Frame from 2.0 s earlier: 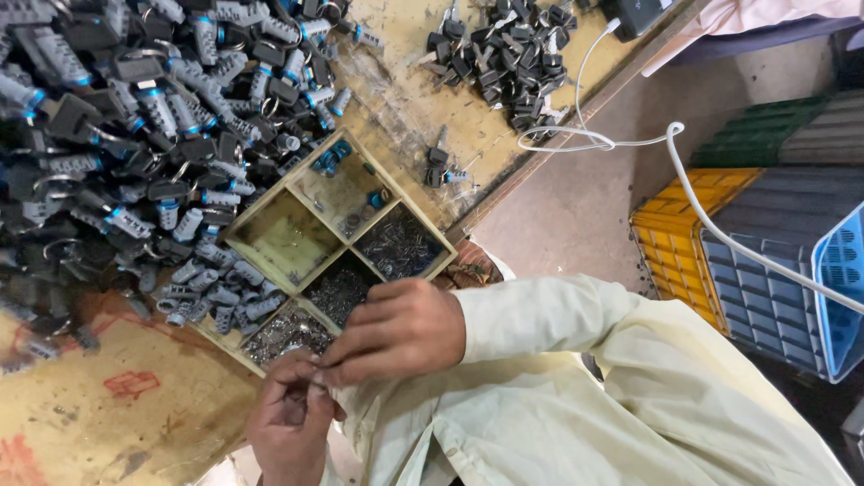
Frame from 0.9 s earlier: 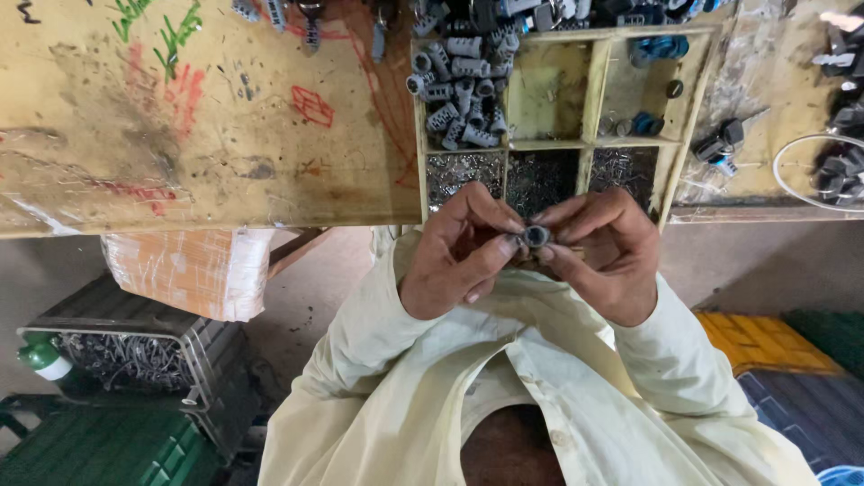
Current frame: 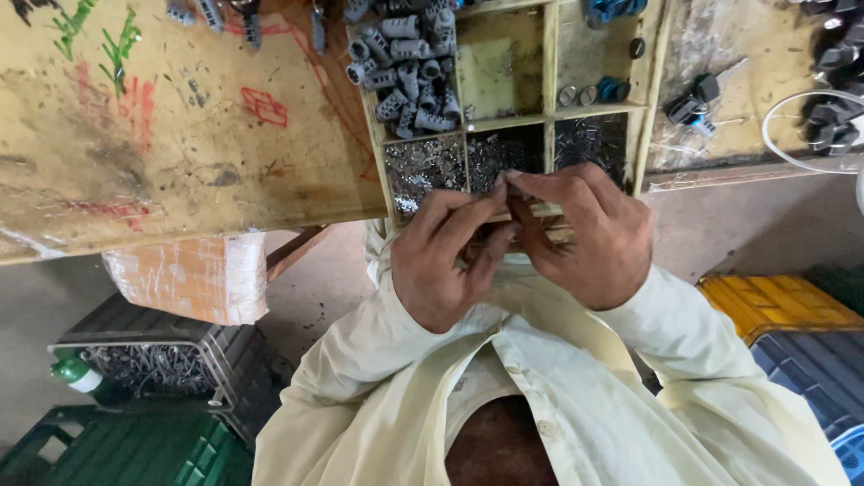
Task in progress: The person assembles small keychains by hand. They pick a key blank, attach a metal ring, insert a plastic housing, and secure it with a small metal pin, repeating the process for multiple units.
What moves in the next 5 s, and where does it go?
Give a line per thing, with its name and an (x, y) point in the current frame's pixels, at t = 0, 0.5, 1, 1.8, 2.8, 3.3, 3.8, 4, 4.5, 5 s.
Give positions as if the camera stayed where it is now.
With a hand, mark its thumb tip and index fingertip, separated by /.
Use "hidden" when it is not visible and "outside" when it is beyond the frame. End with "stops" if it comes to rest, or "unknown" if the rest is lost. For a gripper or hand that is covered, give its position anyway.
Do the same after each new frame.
grey lock cylinder: (489, 220) (480, 223) (522, 224) (508, 211) (504, 220) (516, 236) (529, 252) (523, 249) hidden hidden
blue lock cap: hidden hidden (533, 194) hidden (527, 217) (525, 278) (545, 256) (538, 250) (511, 264) hidden
black keys on a ring with a lock cylinder: (694, 104) (694, 104) (694, 104) (694, 104) (694, 104) (694, 104) (692, 106) (724, 122) (525, 232) (510, 233)
left hand: (497, 229)/(492, 202) (475, 238)/(480, 211) (512, 243)/(522, 205) (506, 235)/(501, 199) (492, 242)/(501, 205) (512, 297)/(520, 261) (527, 271)/(540, 243) (523, 264)/(537, 233) (496, 270)/(508, 254) (490, 265)/(494, 249)
right hand: (520, 211)/(521, 184) (599, 106)/(612, 101) (551, 180)/(562, 175) (527, 222)/(529, 189) (540, 231)/(551, 204) (545, 280)/(547, 263) (742, 93)/(735, 85) (704, 146)/(745, 109) (543, 258)/(559, 231) (526, 257)/(546, 237)

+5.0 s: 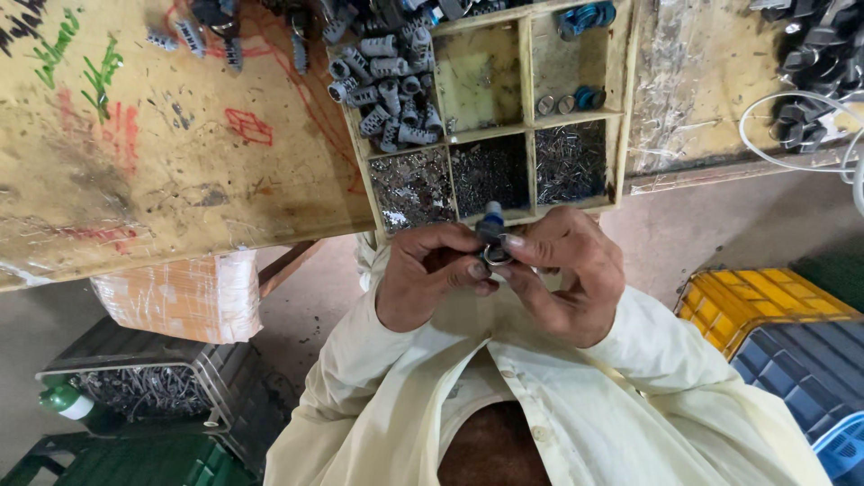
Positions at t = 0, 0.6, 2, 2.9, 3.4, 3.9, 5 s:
black keys on a ring with a lock cylinder: (494, 239) outside hidden hidden hidden hidden hidden
left hand: (474, 271)/(478, 256) (459, 266)/(440, 224) (441, 223)/(442, 205) (480, 236)/(490, 217) (477, 239)/(484, 219) (478, 236)/(473, 215) (481, 235)/(482, 211)
right hand: (507, 263)/(524, 243) (636, 133)/(686, 72) (487, 233)/(496, 216) (514, 234)/(516, 221) (512, 238)/(512, 223) (510, 230)/(511, 214) (513, 218)/(522, 210)

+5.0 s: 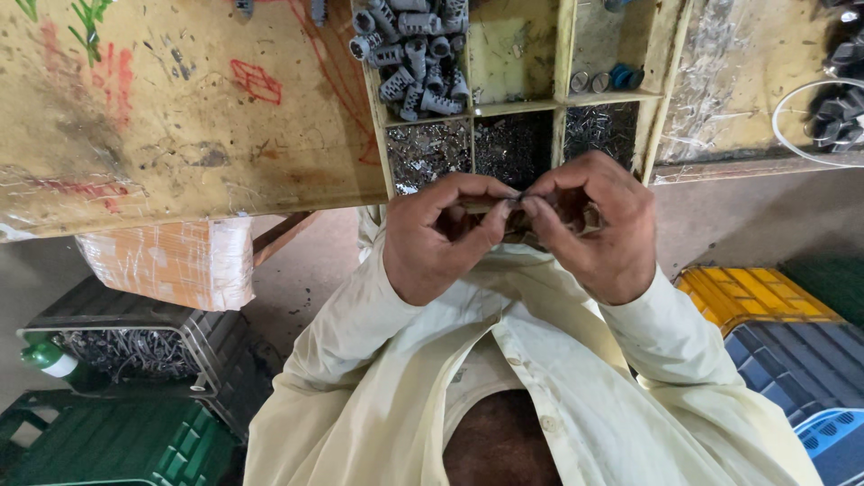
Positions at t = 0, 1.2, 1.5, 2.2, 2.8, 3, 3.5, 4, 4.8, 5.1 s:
small metal lock shutter: (516, 201) (481, 193) (493, 192) (528, 210) (527, 208) (526, 215) (532, 216) (542, 218) (549, 187) (544, 180)
left hand: (500, 218)/(502, 193) (475, 203)/(473, 186) (483, 200)/(480, 184) (504, 215)/(514, 198) (512, 224)/(517, 206) (508, 227)/(514, 207) (518, 228)/(523, 211) (525, 228)/(527, 208) (531, 190)/(547, 191) (525, 189)/(544, 186)
right hand: (533, 202)/(543, 194) (520, 183)/(532, 166) (529, 196)/(529, 166) (547, 216)/(544, 209) (570, 158)/(597, 149) (587, 159)/(597, 155) (585, 160)/(590, 148) (618, 157)/(619, 144) (566, 187)/(585, 185) (556, 187)/(576, 185)

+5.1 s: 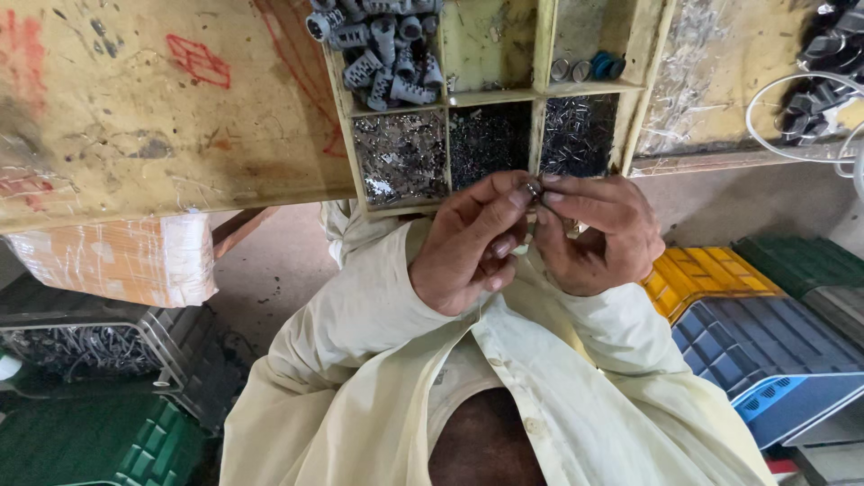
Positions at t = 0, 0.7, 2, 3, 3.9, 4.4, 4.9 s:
grey lock cylinder: hidden hidden hidden (479, 224) (485, 209) (533, 236) (516, 227)
small metal lock shutter: (532, 189) (525, 189) (383, 183) hidden hidden hidden hidden
left hand: (512, 198)/(531, 195) (506, 200)/(518, 199) (388, 196)/(376, 180) (469, 243)/(450, 220) (476, 241)/(486, 213) (508, 253)/(535, 212) (492, 247)/(507, 209)
right hand: (544, 196)/(566, 197) (541, 195)/(555, 196) (410, 128)/(398, 95) (492, 215)/(505, 212) (590, 68)/(601, 67) (560, 187)/(578, 179) (541, 228)/(565, 197)

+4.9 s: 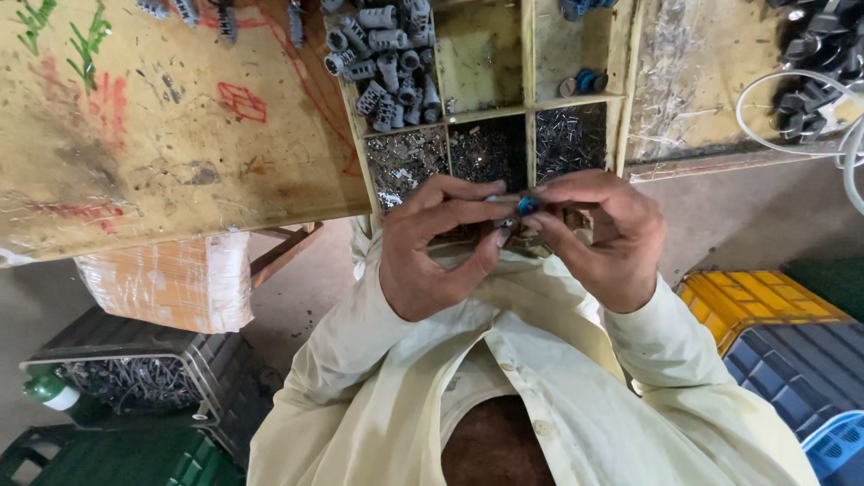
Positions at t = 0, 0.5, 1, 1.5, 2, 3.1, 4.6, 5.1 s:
blue lock cap: (527, 205) (506, 272) (500, 268) (494, 262) hidden hidden hidden hidden
black-headed keys on a ring: hidden hidden hidden (534, 237) hidden (682, 83) stops
left hand: (490, 241)/(500, 204) (506, 288)/(509, 253) (495, 281)/(496, 252) (486, 273)/(493, 245) (467, 287)/(466, 261) (419, 177)/(411, 160) (417, 219)/(412, 192) (466, 241)/(474, 214)
right hand: (538, 223)/(554, 192) (523, 272)/(501, 229) outside (565, 287)/(578, 245) (526, 302)/(497, 279) (510, 166)/(504, 140) (474, 211)/(483, 197) (514, 202)/(512, 192)

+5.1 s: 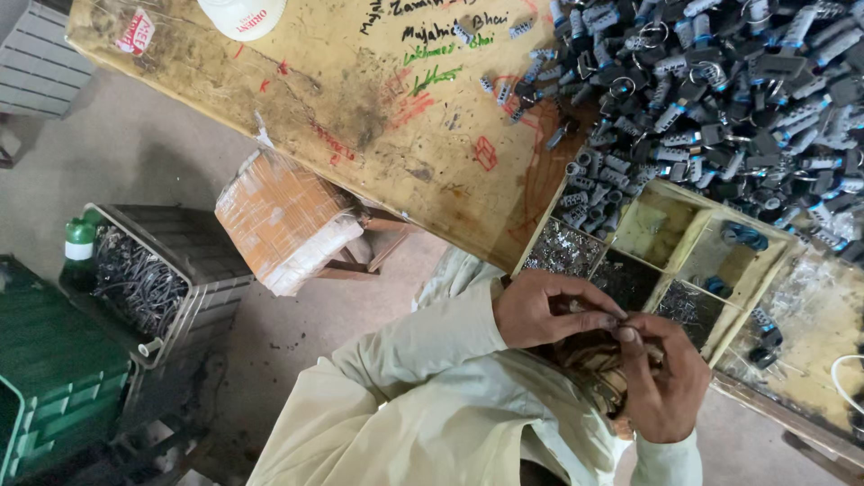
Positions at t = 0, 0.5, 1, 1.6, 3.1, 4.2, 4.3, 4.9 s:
right hand: (631, 332)/(632, 325) (625, 335)/(628, 328) (618, 339)/(625, 329) (636, 337)/(635, 329) (624, 326)/(646, 313) (638, 336)/(645, 322) (636, 336)/(646, 323) (632, 332)/(639, 320)

